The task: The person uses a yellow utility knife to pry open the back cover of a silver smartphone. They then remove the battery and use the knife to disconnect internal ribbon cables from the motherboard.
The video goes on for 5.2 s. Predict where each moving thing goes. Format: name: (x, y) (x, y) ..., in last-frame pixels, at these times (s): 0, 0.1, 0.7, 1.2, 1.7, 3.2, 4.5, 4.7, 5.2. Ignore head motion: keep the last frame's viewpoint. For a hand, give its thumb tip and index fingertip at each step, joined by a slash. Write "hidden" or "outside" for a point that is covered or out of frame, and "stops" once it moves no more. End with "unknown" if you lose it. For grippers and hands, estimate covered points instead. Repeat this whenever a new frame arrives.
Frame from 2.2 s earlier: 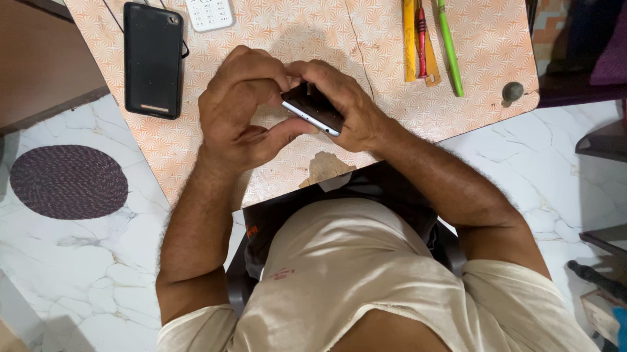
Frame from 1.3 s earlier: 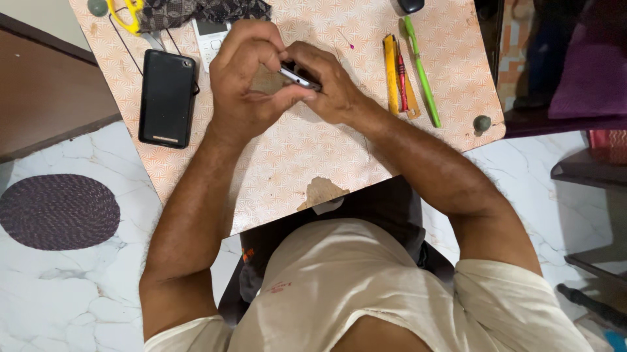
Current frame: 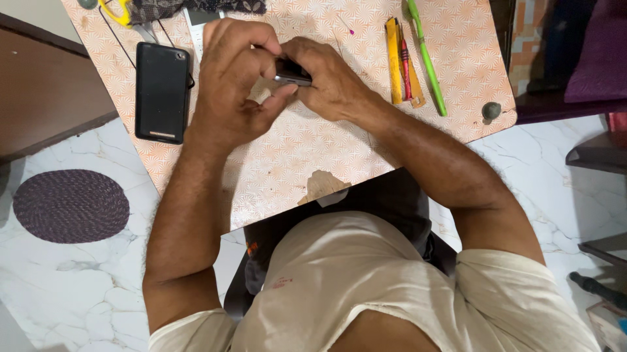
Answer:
silver smartphone with black screen: (292, 73) (290, 76) (296, 86) (299, 84) (298, 82) (313, 94) (314, 109) (310, 105) (304, 96)
left hand: (299, 89)/(266, 79) (297, 83)/(262, 77) (291, 87)/(261, 74) (287, 80)/(266, 75) (286, 77)/(270, 67) (312, 103)/(280, 75) (318, 121)/(313, 100) (333, 122)/(328, 120) (339, 142)/(334, 135)
right hand: (284, 81)/(277, 61) (275, 85)/(273, 59) (304, 117)/(273, 66) (303, 112)/(274, 62) (297, 111)/(278, 53) (307, 90)/(283, 59) (304, 100)/(290, 70) (309, 96)/(288, 70) (303, 87)/(288, 65)

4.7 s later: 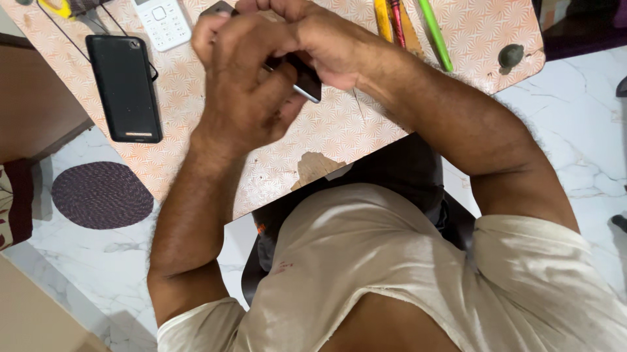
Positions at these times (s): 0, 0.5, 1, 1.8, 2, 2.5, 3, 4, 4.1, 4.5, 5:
silver smartphone with black screen: (272, 61) (264, 50) (264, 46) (259, 40) (263, 40) (284, 47) (254, 37) (246, 39) (246, 37) (244, 40) (254, 60)
left hand: (304, 78)/(294, 77) (317, 101)/(305, 94) (312, 88)/(308, 92) (310, 91)/(298, 101) (309, 89)/(295, 101) (320, 93)/(302, 89) (255, 74)/(204, 41) (190, 23)/(177, 6) (194, 23)/(178, 6) (201, 40)/(183, 17) (213, 63)/(186, 49)
right hand: (270, 48)/(241, 19) (261, 38)/(239, 11) (268, 63)/(245, 25) (259, 35)/outside (261, 31)/(244, 2) (262, 18)/(272, 44) (260, 57)/outside (249, 71)/outside (250, 68)/outside (254, 72)/outside (264, 84)/outside

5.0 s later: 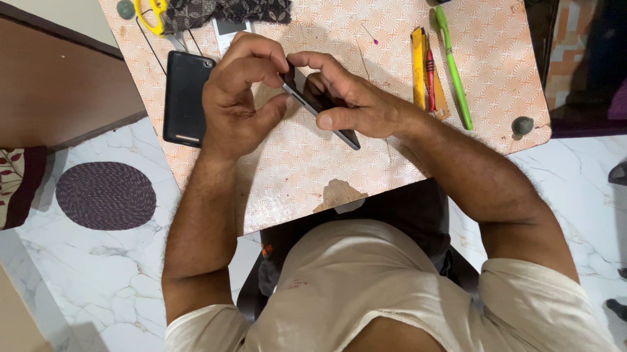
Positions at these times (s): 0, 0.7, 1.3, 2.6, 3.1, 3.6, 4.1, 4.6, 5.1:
silver smartphone with black screen: (318, 104) (324, 108) (316, 85) (322, 81) (322, 81) (320, 84) (315, 93) (319, 99) (320, 104)
left hand: (289, 99)/(278, 85) (298, 102)/(291, 90) (238, 104)/(237, 89) (155, 88)/(165, 82) (161, 82)/(168, 78) (302, 86)/(286, 46) (306, 92)/(282, 51) (308, 93)/(291, 77) (311, 101)/(287, 82)
right hand: (322, 122)/(294, 57) (317, 117)/(293, 66) (315, 106)/(302, 34) (318, 94)/(310, 30) (319, 94)/(311, 30) (317, 99)/(300, 42) (313, 112)/(301, 51) (318, 111)/(301, 56) (320, 117)/(296, 59)

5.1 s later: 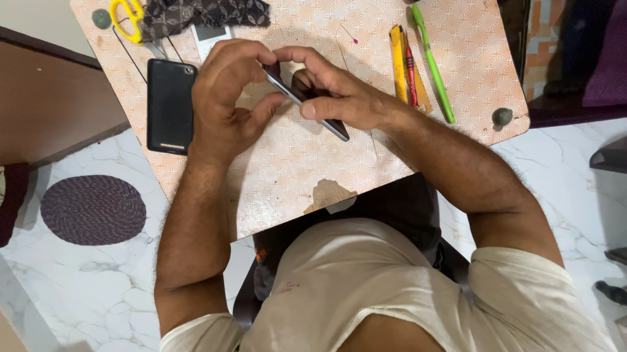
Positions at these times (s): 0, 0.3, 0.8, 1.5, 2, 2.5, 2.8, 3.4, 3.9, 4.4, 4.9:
silver smartphone with black screen: (304, 98) (308, 101) (309, 102) (307, 106) (302, 103) (300, 106) (302, 106) (297, 105) (302, 104) (307, 120) (313, 117)
left hand: (295, 95)/(268, 76) (298, 104)/(269, 87) (299, 109)/(268, 90) (297, 106)/(273, 84) (296, 118)/(283, 89) (315, 126)/(300, 99) (333, 141)/(317, 125) (331, 138)/(329, 142) (340, 155)/(336, 140) (353, 174)/(345, 162) (353, 167)/(345, 157)
right hand: (304, 111)/(277, 53) (309, 117)/(274, 63) (309, 119)/(275, 64) (301, 113)/(278, 67) (302, 97)/(280, 66) (307, 92)/(282, 73) (305, 93)/(284, 70) (311, 97)/(284, 79) (311, 78)/(280, 103) (317, 88)/(286, 103) (293, 96)/(286, 103)

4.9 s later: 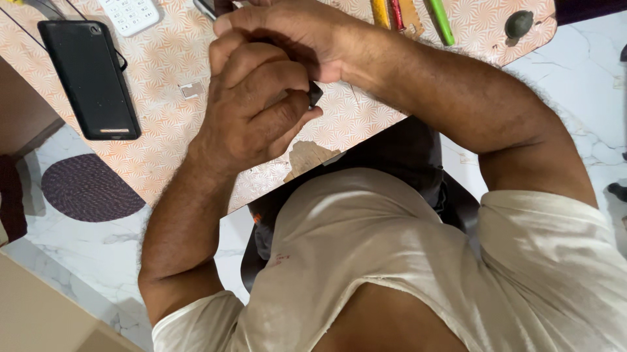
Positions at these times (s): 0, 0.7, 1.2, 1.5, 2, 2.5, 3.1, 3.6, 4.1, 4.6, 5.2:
silver smartphone with black screen: (259, 47) (268, 50) (271, 50) (271, 50) (270, 52) (268, 45) (262, 43) (259, 36) (264, 29) outside outside
left hand: (325, 111)/(309, 100) (320, 110)/(307, 107) (311, 112)/(303, 115) (309, 103)/(297, 119) (299, 101)/(292, 126) (295, 97)/(295, 119) (286, 93)/(283, 117) (295, 92)/(291, 114) (283, 85)/(283, 106) (217, 36)/(160, 35) (185, 22)/(121, 20)
right hand: (227, 17)/(226, 30) (231, 12)/(244, 44) (227, 12)/(241, 52) (234, 17)/(248, 57) (229, 14)/(252, 50) (227, 8)/(237, 27) (233, 7)/(240, 28) outside/(230, 23) outside/(237, 11) outside (215, 53)/outside

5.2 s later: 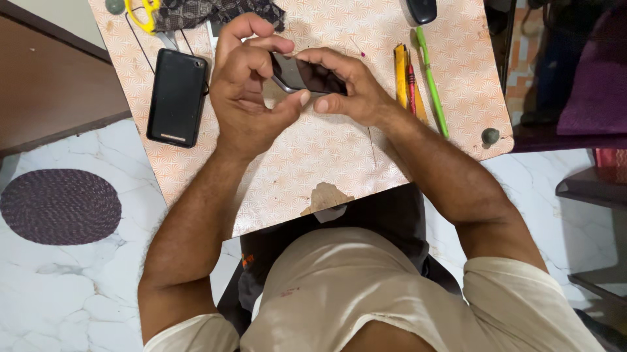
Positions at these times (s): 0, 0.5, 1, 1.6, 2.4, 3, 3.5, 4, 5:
silver smartphone with black screen: (310, 76) (313, 84) (315, 85) (315, 90) (305, 85) (314, 87) (308, 85) (310, 88) (322, 94)
left hand: (305, 88)/(274, 76) (303, 88)/(278, 82) (310, 94)/(276, 74) (308, 94)/(278, 80) (324, 113)/(299, 84) (336, 122)/(314, 84) (326, 115)/(305, 81) (329, 117)/(312, 90) (316, 97)/(281, 78)
right hand: (315, 109)/(293, 60) (330, 112)/(298, 71) (328, 108)/(296, 67) (324, 109)/(296, 72) (331, 69)/(294, 75) (326, 79)/(298, 77) (324, 85)/(297, 72) (319, 87)/(295, 77) (331, 114)/(298, 77)

